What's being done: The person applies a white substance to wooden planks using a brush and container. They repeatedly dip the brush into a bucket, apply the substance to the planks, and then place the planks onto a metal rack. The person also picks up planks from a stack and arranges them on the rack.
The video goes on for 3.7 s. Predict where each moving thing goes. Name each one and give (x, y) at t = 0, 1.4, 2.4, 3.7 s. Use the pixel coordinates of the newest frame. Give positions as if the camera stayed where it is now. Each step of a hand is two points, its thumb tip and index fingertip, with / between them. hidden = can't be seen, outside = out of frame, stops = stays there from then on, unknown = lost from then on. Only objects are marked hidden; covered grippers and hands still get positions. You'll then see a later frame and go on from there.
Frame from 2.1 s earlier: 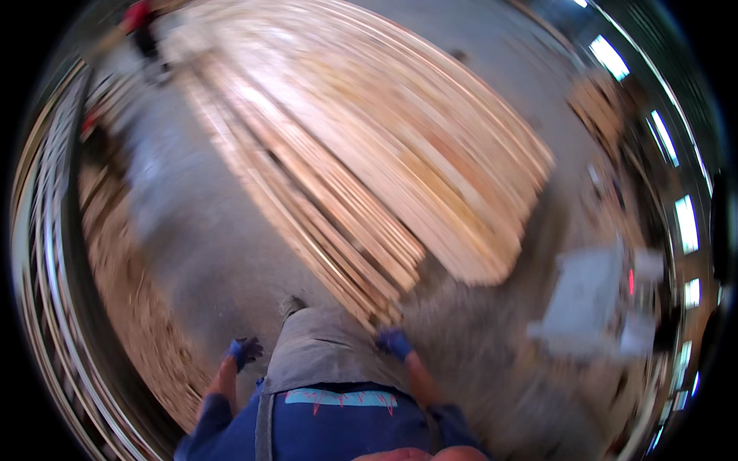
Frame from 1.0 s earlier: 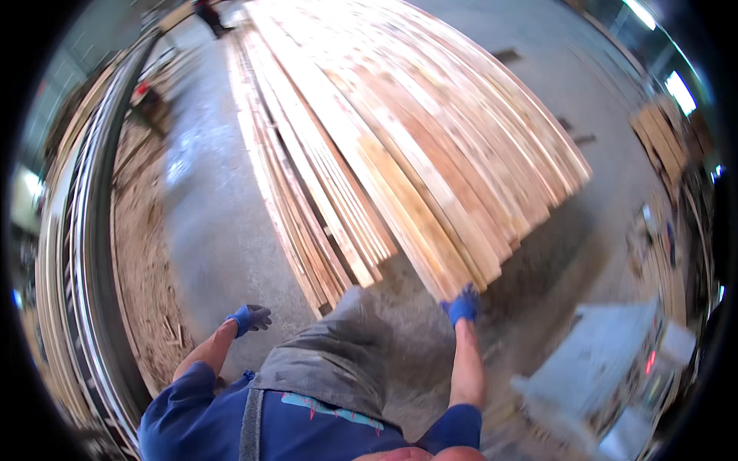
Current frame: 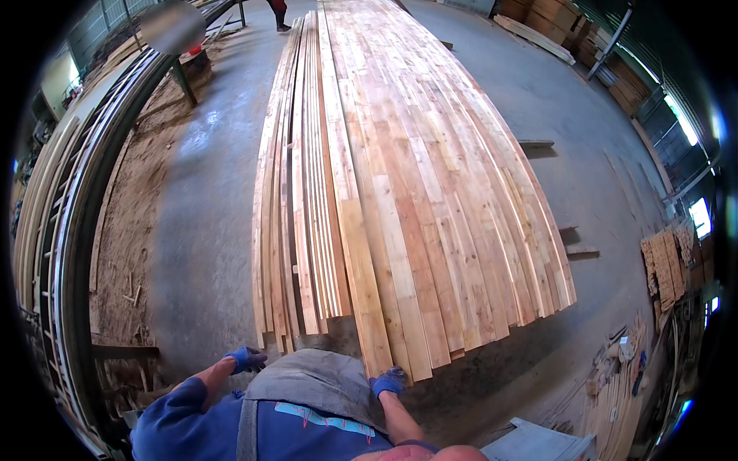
long wooden plank with yellowish end: (346, 184) (359, 211) (446, 205) (446, 205)
left hand: (265, 356)/(264, 361) (374, 288)/(382, 297) (319, 324)/(317, 327) (268, 339)/(271, 346)
right hand: (370, 379)/(401, 367) (388, 455)/(412, 445) (483, 361)/(497, 352) (382, 410)/(380, 411)

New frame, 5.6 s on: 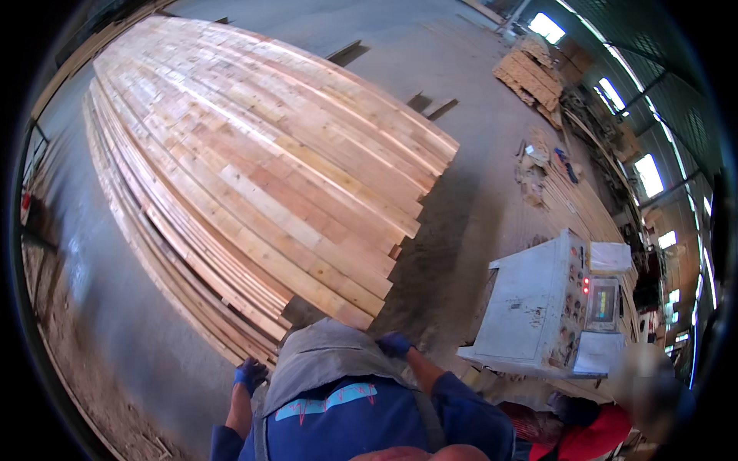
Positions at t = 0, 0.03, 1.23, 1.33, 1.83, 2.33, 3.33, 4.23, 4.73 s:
bundle of long wooden planks: (213, 213) (213, 213) (213, 213) (213, 213) (213, 213) (213, 213) (213, 213) (288, 292) (287, 293)
left hand: (255, 361)/(259, 362) (256, 361)/(259, 361) (261, 361)/(268, 364) (259, 364)/(265, 368) (275, 390)/(281, 391) (303, 392)/(304, 393) (316, 391)/(307, 391) (316, 388)/(307, 387) (315, 384)/(306, 382)
right hand: (375, 338)/(376, 344) (375, 337)/(375, 343) (380, 342)/(381, 341) (377, 342)/(379, 346) (370, 319)/(372, 325) (376, 306)/(378, 313) (387, 305)/(382, 314) (383, 310)/(376, 313) (382, 312)/(374, 314)

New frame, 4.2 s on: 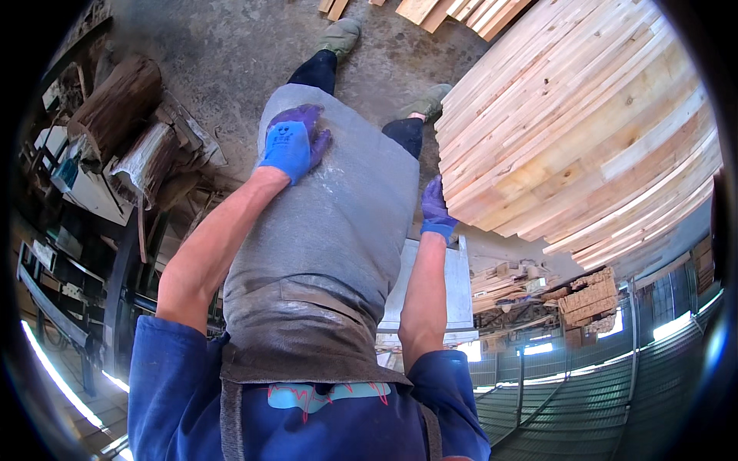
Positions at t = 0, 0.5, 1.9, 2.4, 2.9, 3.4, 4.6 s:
bundle of long wooden planks: (565, 129) (564, 133) (633, 75) hidden hidden hidden hidden
left hand: (325, 132)/(321, 108) (334, 129)/(332, 106) (465, 174)/(475, 165) (461, 166)/(466, 169) (531, 106)/(544, 127) (569, 109)/(572, 137) unknown
right hand: (461, 191)/(455, 178) (458, 190)/(453, 174) (450, 233)/(437, 203) (464, 215)/(448, 186) (510, 206)/(498, 169) (537, 236)/(536, 201) unknown

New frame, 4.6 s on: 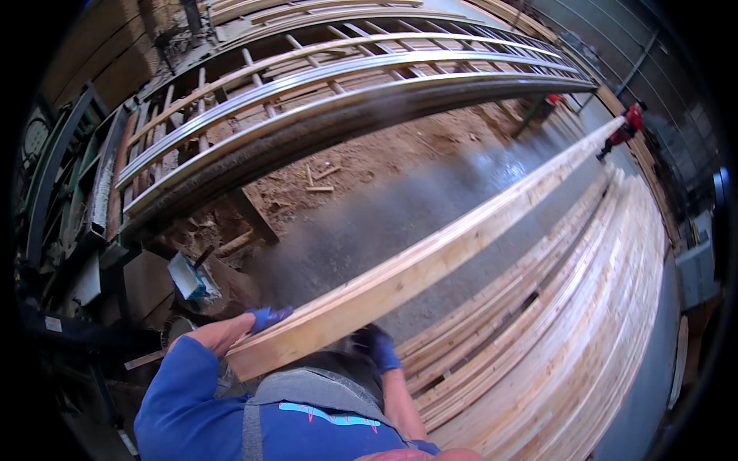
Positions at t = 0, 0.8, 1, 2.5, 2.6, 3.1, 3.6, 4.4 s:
bundle of long wooden planks: (450, 244) (419, 161) (401, 134) (353, 49) (352, 49) (266, 108) (211, 133) (219, 133)
left hand: (293, 309)/(293, 322) (269, 217)/(270, 229) (247, 168)/(242, 188) (236, 114)/(229, 119) (239, 113)/(233, 119) (243, 99)/(238, 105) (233, 119)/(227, 121) (245, 156)/(235, 143)
right hand: (371, 330)/(360, 325) (342, 206)/(345, 197) (297, 186)/(304, 169) (280, 89)/(280, 83) (282, 89)/(282, 84) (285, 96)/(285, 88) (286, 98)/(281, 85) (275, 74)/(280, 81)

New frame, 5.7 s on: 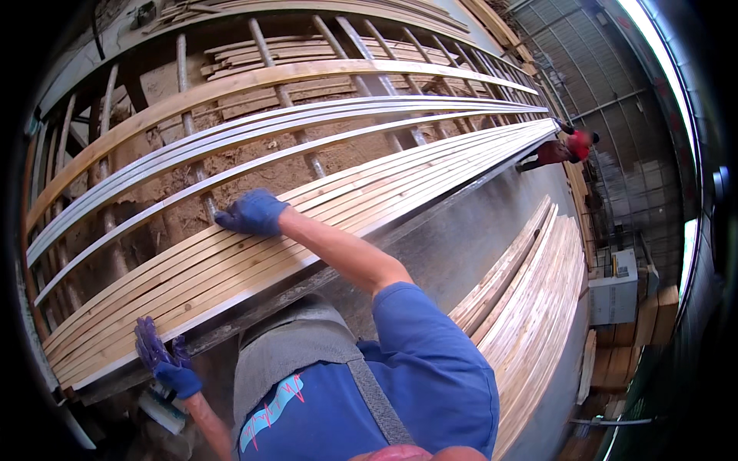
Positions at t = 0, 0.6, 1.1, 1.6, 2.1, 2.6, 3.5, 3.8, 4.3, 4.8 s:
bundle of long wooden planks: (329, 210) (358, 207) (346, 207) (353, 201) (296, 216) (101, 365) (120, 329) (118, 333) (151, 295) (143, 296)
left hand: (177, 337)/(150, 322) (147, 328)/(127, 313) (143, 280)/(127, 263) (141, 287)/(126, 271) (133, 303)/(114, 285) unknown
right hand: (221, 221)/(242, 226) (220, 230)/(238, 231) (213, 238)/(230, 234) (195, 257)/(208, 248) (188, 250)/(198, 244) (130, 280)/(131, 272) (197, 233)/(212, 239) (181, 222)/(197, 226) (167, 238)/(180, 237) (168, 228)/(170, 233)

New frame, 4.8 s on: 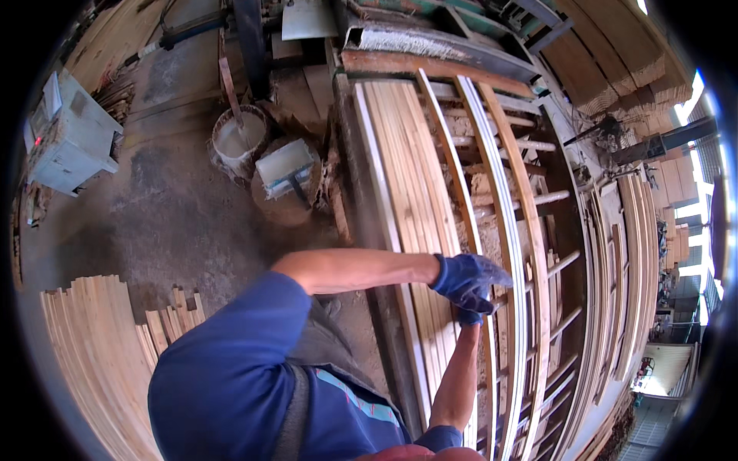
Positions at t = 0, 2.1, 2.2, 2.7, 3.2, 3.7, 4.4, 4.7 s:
bundle of long wooden planks: (422, 230) (381, 167) stops
teal glue applicator box with handle: (286, 167) (399, 64) (393, 61) (394, 56) (453, 189) (485, 408) outside outside
left hand: (481, 302)/(506, 277) (228, 268)/(234, 273) (227, 264)/(233, 269) (228, 274)/(236, 278) (361, 364)/(368, 361) outside outside outside
right hand: (472, 276)/(465, 274) (400, 97)/(401, 99) (396, 91)/(396, 94) (395, 76)/(394, 84) (454, 220)/(450, 222) (479, 417)/(480, 410) outside outside

